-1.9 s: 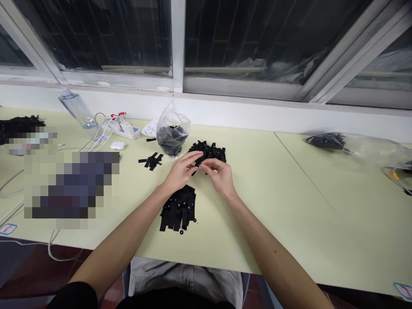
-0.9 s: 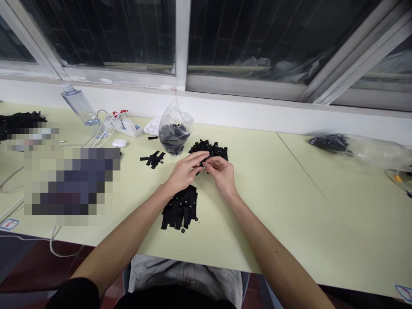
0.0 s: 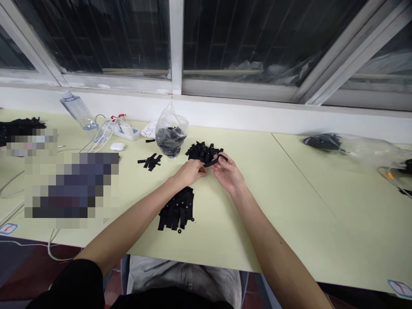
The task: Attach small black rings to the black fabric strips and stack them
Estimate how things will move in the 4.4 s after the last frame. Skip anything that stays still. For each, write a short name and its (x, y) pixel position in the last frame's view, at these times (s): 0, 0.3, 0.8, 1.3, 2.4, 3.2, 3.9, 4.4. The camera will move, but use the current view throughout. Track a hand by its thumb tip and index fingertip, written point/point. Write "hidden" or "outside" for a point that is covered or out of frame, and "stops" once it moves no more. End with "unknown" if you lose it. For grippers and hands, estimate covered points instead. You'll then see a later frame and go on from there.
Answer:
black fabric strip: (211, 162) (210, 164) (199, 168) (199, 168) (202, 168) (214, 159) (208, 149) hidden
left hand: (206, 175)/(207, 174) (205, 174)/(206, 174) (195, 162)/(196, 163) (196, 164)/(199, 164) (199, 167)/(202, 165) (200, 168)/(202, 170) (192, 161)/(193, 162) (188, 159)/(175, 168)
right hand: (218, 160)/(218, 157) (216, 161)/(216, 158) (201, 167)/(199, 166) (204, 167)/(200, 165) (206, 168)/(202, 166) (216, 151)/(213, 152) (208, 144)/(206, 145) (186, 195)/(190, 191)

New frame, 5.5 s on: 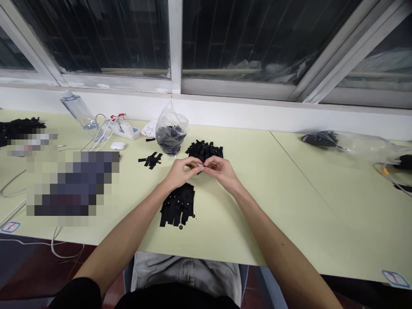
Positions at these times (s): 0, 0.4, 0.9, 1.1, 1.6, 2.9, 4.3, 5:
black fabric strip: (202, 167) (202, 166) (198, 164) (200, 165) (198, 170) (199, 169) (199, 167) (196, 177)
left hand: (203, 168)/(203, 165) (203, 169)/(202, 167) (199, 164)/(201, 162) (201, 165)/(202, 165) (200, 164)/(203, 164) (198, 168)/(203, 169) (199, 166)/(199, 165) (197, 174)/(200, 176)
right hand: (203, 169)/(205, 168) (206, 163)/(210, 164) (203, 168)/(199, 167) (204, 167)/(201, 167) (207, 165)/(204, 167) (203, 168)/(203, 169) (208, 167)/(205, 169) (203, 174)/(200, 176)

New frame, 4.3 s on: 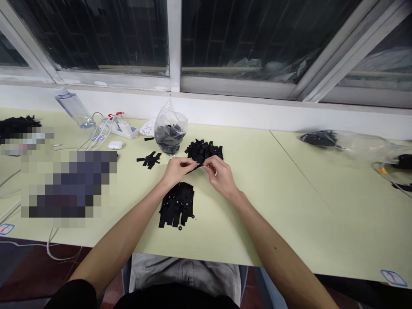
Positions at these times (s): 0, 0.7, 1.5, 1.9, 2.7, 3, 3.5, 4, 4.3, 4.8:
black fabric strip: (198, 167) (195, 177) (187, 167) (194, 168) (201, 170) (201, 171) (207, 167) (214, 164) (213, 164) (203, 173)
small black ring: hidden hidden (197, 173) (197, 173) hidden hidden hidden hidden hidden (195, 162)
left hand: (198, 165)/(198, 165) (196, 174)/(199, 176) (190, 163)/(193, 165) (194, 166)/(201, 159) (199, 171)/(208, 157) (200, 172)/(208, 157) (202, 168)/(203, 149) (199, 175)/(199, 174) (198, 175)/(198, 175) (192, 164)/(196, 165)
right hand: (207, 167)/(205, 169) (202, 174)/(199, 176) (203, 174)/(200, 175) (202, 167)/(202, 168) (205, 164)/(206, 163) (205, 164)/(207, 163) (207, 161)/(210, 161) (215, 157)/(218, 158) (214, 158)/(217, 158) (203, 165)/(205, 166)

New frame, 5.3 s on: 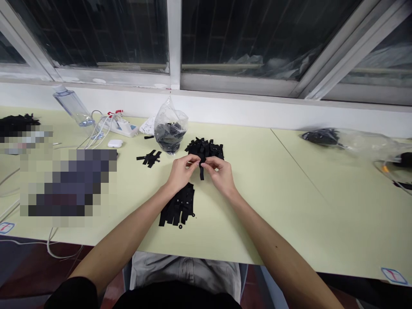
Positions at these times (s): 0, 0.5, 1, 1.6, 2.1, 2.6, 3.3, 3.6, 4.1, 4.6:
black fabric strip: (202, 171) (203, 170) (203, 171) (202, 168) (215, 158) (209, 143) hidden hidden hidden hidden
black fabric strip: hidden hidden hidden hidden hidden hidden (190, 190) (192, 187) (205, 168) (207, 167)
left hand: (199, 162)/(202, 162) (200, 163)/(203, 161) (200, 164)/(205, 162) (204, 166)/(206, 160) (198, 165)/(201, 162) (192, 159)/(195, 156) (186, 153)/(188, 153) (186, 153)/(190, 153) (204, 169)/(205, 169) (204, 171)/(203, 168)
right hand: (204, 164)/(204, 165) (205, 162)/(206, 163) (206, 162)/(206, 163) (206, 162)/(207, 163) (213, 152)/(214, 157) (208, 138)/(210, 140) (187, 189)/(190, 187) (191, 184)/(193, 186) (208, 169)/(208, 169) (212, 163)/(212, 161)

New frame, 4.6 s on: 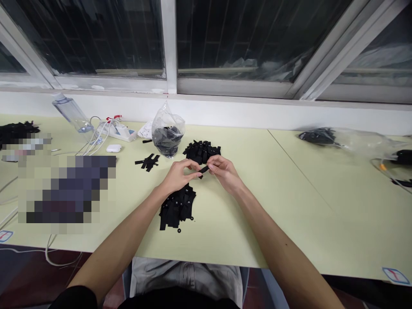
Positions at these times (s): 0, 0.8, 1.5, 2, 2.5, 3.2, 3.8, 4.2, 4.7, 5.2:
black fabric strip: (204, 170) (198, 167) (195, 173) (196, 175) (198, 172) (199, 172) (200, 171) (197, 177) (194, 174) (190, 166)
left hand: (202, 174)/(201, 171) (198, 168)/(199, 165) (198, 168)/(201, 166) (200, 170)/(203, 169) (199, 169)/(201, 173) (199, 171)/(200, 176) (199, 170)/(202, 173) (197, 171)/(197, 174) (195, 168)/(195, 170) (188, 163)/(194, 165)
right hand: (209, 166)/(209, 164) (202, 168)/(200, 169) (202, 167)/(200, 168) (204, 168)/(202, 168) (204, 170)/(203, 171) (206, 171)/(203, 174) (206, 171)/(201, 174) (207, 169)/(205, 171) (203, 173)/(200, 175) (202, 175)/(200, 178)

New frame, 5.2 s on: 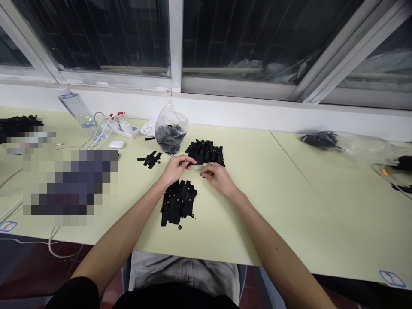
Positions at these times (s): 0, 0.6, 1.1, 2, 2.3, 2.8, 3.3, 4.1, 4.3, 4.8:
black fabric strip: (192, 164) (198, 165) (197, 167) (200, 163) (201, 163) (202, 166) stops
left hand: (190, 162)/(196, 163) (193, 164)/(201, 165) (191, 165)/(201, 169) (198, 168)/(204, 160) (199, 169)/(206, 158) (202, 172)/(209, 160) (198, 162)/(202, 151) (204, 178)/(206, 178) (203, 178)/(204, 180) (200, 177)/(198, 179)
right hand: (204, 174)/(202, 176) (204, 167)/(204, 167) (203, 166)/(204, 167) (206, 165)/(206, 165) (204, 166)/(204, 166) (205, 165)/(207, 165) (211, 161)/(213, 163) (211, 162)/(211, 162) stops

